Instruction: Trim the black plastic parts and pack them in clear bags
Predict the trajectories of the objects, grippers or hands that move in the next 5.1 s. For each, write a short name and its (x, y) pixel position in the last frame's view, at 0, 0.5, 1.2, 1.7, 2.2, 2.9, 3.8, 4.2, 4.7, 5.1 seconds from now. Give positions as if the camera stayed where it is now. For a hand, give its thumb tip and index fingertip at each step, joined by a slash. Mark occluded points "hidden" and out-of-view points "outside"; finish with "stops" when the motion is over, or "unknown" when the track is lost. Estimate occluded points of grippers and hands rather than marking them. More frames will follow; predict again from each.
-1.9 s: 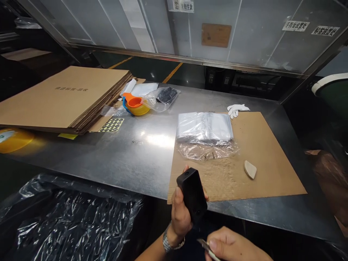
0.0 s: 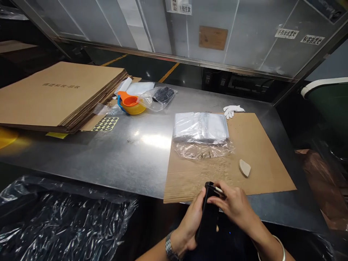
black plastic housing: (207, 212) (208, 215) (209, 220) (210, 221) (202, 205) (204, 206) (210, 197) (210, 205) (210, 206) (212, 208)
silver utility knife: (219, 191) (229, 182) (226, 194) (226, 195) (220, 206) (237, 176) (231, 223) (222, 202) (220, 202) (225, 197)
left hand: (204, 188)/(216, 203) (204, 189)/(216, 207) (208, 194)/(215, 209) (208, 195)/(219, 213) (195, 187)/(207, 190) (201, 182)/(215, 196) (204, 188)/(201, 173) (210, 203)/(200, 183) (211, 205)/(199, 185) (212, 207)/(202, 186)
right hand: (209, 198)/(212, 191) (219, 183)/(220, 193) (217, 193)/(214, 198) (218, 192)/(216, 198) (207, 214)/(208, 203) (233, 174)/(233, 178) (222, 227)/(223, 207) (224, 206)/(217, 201) (223, 207)/(218, 204) (227, 199)/(222, 204)

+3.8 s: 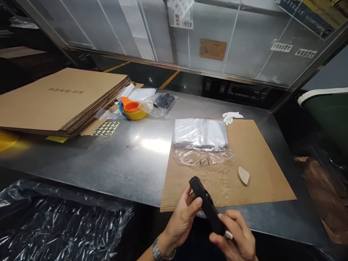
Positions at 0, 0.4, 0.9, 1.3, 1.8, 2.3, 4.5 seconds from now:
black plastic housing: (207, 206) (207, 215) (208, 213) (210, 216) (211, 220) (211, 220) hidden
silver utility knife: (228, 234) (219, 212) (218, 211) (223, 206) (218, 210) (218, 210) (231, 184)
left hand: (202, 197)/(199, 180) (207, 212)/(197, 191) (208, 215)/(197, 193) (209, 217)/(200, 194) (209, 221)/(200, 197) (210, 220)/(200, 197) unknown
right hand: (218, 239)/(220, 217) (222, 216)/(214, 211) (220, 217)/(215, 214) (224, 209)/(220, 214) (221, 216)/(216, 216) (221, 213)/(216, 213) (210, 146)/(211, 143)

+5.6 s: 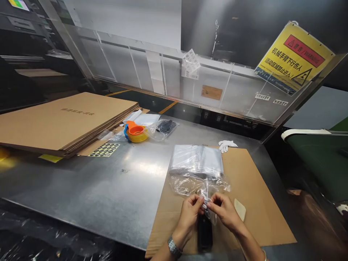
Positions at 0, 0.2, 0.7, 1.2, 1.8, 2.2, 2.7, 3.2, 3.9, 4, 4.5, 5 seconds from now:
black plastic housing: (204, 231) (204, 231) (204, 231) (204, 231) (204, 231) (204, 231) (204, 231) (205, 242) outside outside outside outside
small clear plastic bag: (206, 197) (204, 197) (191, 193) (167, 214) (180, 219) (176, 222) (177, 230) (177, 220) (178, 234) (179, 234) (172, 231) (166, 258)
left hand: (206, 197)/(204, 203) (203, 197)/(202, 200) (192, 187)/(190, 188) (165, 205)/(164, 207) (178, 217)/(175, 215) (180, 236)/(183, 219) (175, 249)/(183, 237) (173, 227)/(177, 217) (172, 238)/(178, 228) (175, 241)/(182, 234) outside/(186, 251) (159, 257)/(169, 248)
right hand: (207, 202)/(211, 206) (208, 201)/(210, 204) (209, 185)/(210, 184) (187, 189)/(188, 180) (183, 237)/(186, 225) (191, 228)/(186, 233) (187, 247)/(181, 252) (213, 245)/(212, 254) outside outside (188, 253)/(190, 230) (181, 237)/(183, 256)

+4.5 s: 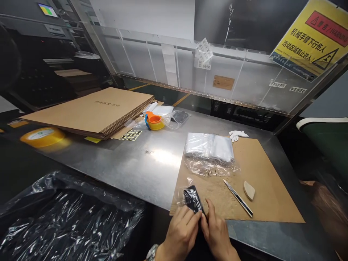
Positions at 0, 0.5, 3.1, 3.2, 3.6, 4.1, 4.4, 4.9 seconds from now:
black plastic housing: (194, 204) (181, 215) hidden hidden hidden hidden hidden hidden
black plastic housing: hidden hidden outside outside (336, 141) (225, 190) (222, 205) (219, 211)
small clear plastic bag: (190, 196) (188, 211) hidden hidden hidden hidden hidden hidden
beige sanding block: (249, 190) (249, 190) (249, 190) (249, 190) (249, 190) (249, 187) (235, 203) (222, 212)
left hand: (195, 217)/(202, 210) (183, 208)/(190, 204) unknown
right hand: (204, 214)/(205, 199) (199, 199)/(201, 213) (276, 159)/(269, 157) (345, 139)/(347, 135) (331, 149)/(336, 146) (242, 190)/(241, 184) (239, 212)/(234, 189) (224, 227)/(219, 203)

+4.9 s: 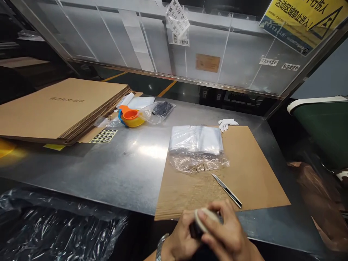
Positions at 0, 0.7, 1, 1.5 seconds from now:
black plastic housing: (197, 229) (195, 221) (196, 237) (196, 232)
beige sanding block: (207, 218) (219, 209) (210, 206) (207, 216)
left hand: (207, 235)/(207, 218) (190, 190)/(209, 192) (196, 199)/(215, 231) (193, 199)/(208, 197)
right hand: (205, 242)/(198, 216) (221, 222)/(216, 205) (211, 223)/(200, 207) (204, 229)/(195, 216)

